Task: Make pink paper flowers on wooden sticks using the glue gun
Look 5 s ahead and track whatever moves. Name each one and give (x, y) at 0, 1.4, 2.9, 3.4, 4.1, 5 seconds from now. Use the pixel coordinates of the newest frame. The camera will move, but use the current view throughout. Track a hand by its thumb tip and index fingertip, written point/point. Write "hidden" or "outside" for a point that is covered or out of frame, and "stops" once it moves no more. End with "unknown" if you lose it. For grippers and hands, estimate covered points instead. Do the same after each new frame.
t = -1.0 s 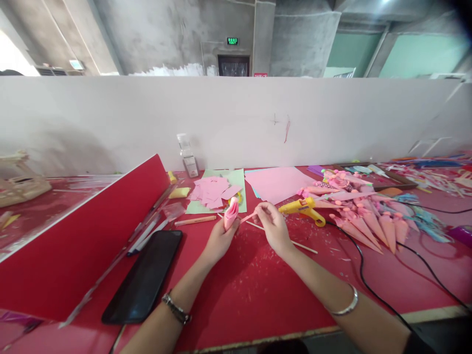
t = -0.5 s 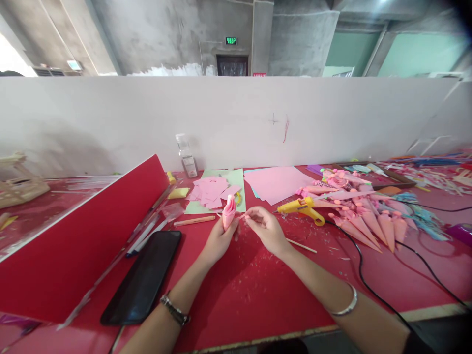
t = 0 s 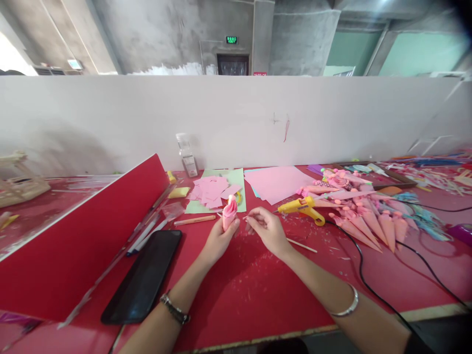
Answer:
pink paper cone flower: (229, 212) (226, 211) (230, 214) (236, 215) (240, 218) (239, 217)
left hand: (239, 220)/(234, 230) (238, 220)/(239, 218) (243, 223)/(241, 237) (246, 227)/(248, 236) (249, 230)/(243, 242) (247, 230)/(242, 239)
right hand: (248, 219)/(248, 220) (249, 219)/(241, 214) (249, 219)/(245, 219) (251, 217)/(245, 211) (249, 222)/(245, 218) (248, 223)/(244, 218)

